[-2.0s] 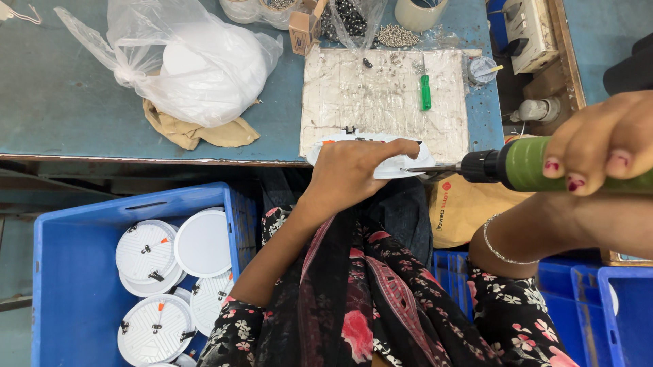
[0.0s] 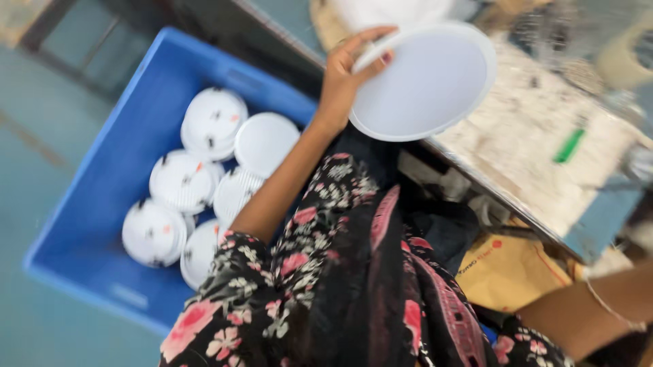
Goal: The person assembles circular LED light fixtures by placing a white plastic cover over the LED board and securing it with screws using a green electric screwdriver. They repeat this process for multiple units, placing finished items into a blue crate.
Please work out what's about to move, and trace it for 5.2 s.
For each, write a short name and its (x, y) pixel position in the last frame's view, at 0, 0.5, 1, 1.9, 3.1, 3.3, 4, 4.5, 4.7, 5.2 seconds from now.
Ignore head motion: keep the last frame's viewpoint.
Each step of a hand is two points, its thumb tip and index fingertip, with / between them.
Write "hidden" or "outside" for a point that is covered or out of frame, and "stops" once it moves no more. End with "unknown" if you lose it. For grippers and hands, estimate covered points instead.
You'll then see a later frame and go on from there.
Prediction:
assembled round white LED light: (423, 82) (156, 93) (190, 98) (224, 70) stops
round white housing with LED board: hidden hidden hidden outside outside outside (466, 108) (461, 106) stops
left hand: (391, 61)/(392, 34) (116, 111)/(127, 93) (149, 100)/(166, 100) (290, 16)/outside outside outside outside (332, 0)/outside outside outside

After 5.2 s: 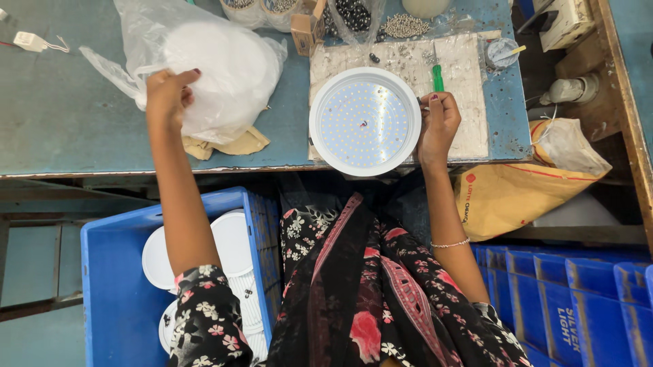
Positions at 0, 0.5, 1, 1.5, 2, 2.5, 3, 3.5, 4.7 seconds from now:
round white housing with LED board: (364, 122) (373, 122) (371, 126) (371, 126) (374, 123) (370, 116) (383, 114) (376, 137) (368, 116)
white plastic diffuser cover: (214, 66) (233, 127) (355, 164) (371, 166) (406, 162) (402, 181) (412, 182) (375, 179) (370, 142)
left hand: (197, 72)/(186, 79) (207, 160)/(198, 170) (317, 172)/(290, 166) (346, 166)/(322, 167) (348, 117)/(324, 90) (396, 91)/(397, 71) (380, 97)/(379, 79) (347, 146)/(388, 111) (359, 135)/(359, 96)
right hand: (434, 96)/(427, 101) (431, 100)/(432, 98) (408, 168)/(409, 148) (425, 169)/(424, 153) (456, 184)/(453, 168) (446, 197)/(441, 181) (456, 202)/(454, 189) (418, 197)/(414, 187) (375, 131)/(397, 111)

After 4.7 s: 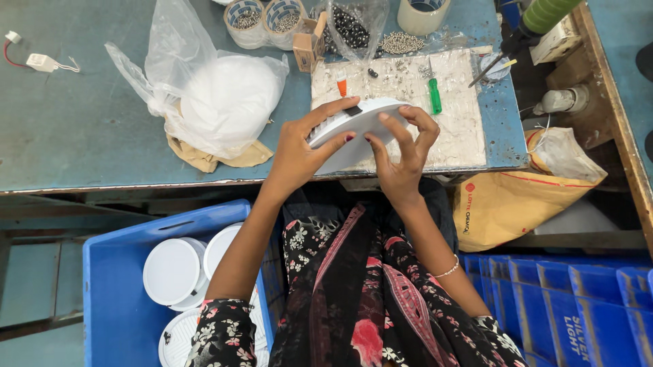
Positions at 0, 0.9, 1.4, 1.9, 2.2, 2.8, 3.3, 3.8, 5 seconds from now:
round white housing with LED board: (359, 120) (379, 128) (376, 161) (376, 165) (378, 167) (386, 156) (386, 154) (377, 159) (375, 164)
white plastic diffuser cover: (362, 145) (383, 140) hidden hidden hidden hidden hidden hidden hidden
left hand: (352, 138)/(351, 102) (362, 146)/(357, 129) (378, 180)/(379, 147) (385, 179)/(374, 133) (383, 182)/(387, 148) (378, 173)/(380, 141) (381, 172)/(383, 143) (385, 172)/(386, 146) (392, 171)/(389, 140)
right hand: (367, 136)/(386, 115) (420, 147)/(440, 109) (385, 176)/(387, 148) (394, 133)/(391, 136) (394, 132)/(388, 133) (437, 60)/(435, 56) (421, 59)/(429, 58) (403, 163)/(397, 160) (394, 167)/(401, 161)

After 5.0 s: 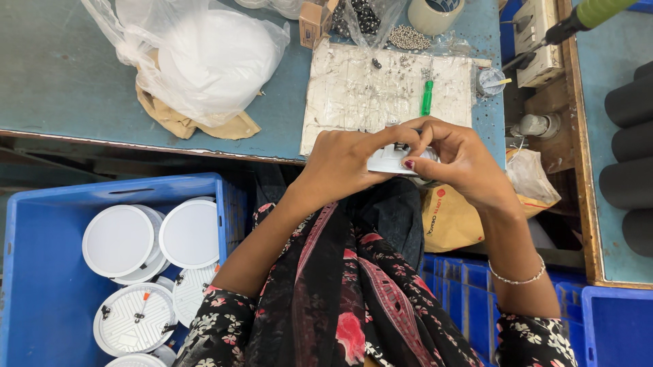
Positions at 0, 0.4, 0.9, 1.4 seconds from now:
green electric screwdriver: (595, 13) (595, 13) (566, 165) (583, 178)
right hand: (408, 165)/(415, 161) (652, 4)/outside (652, 141)/(640, 142) outside

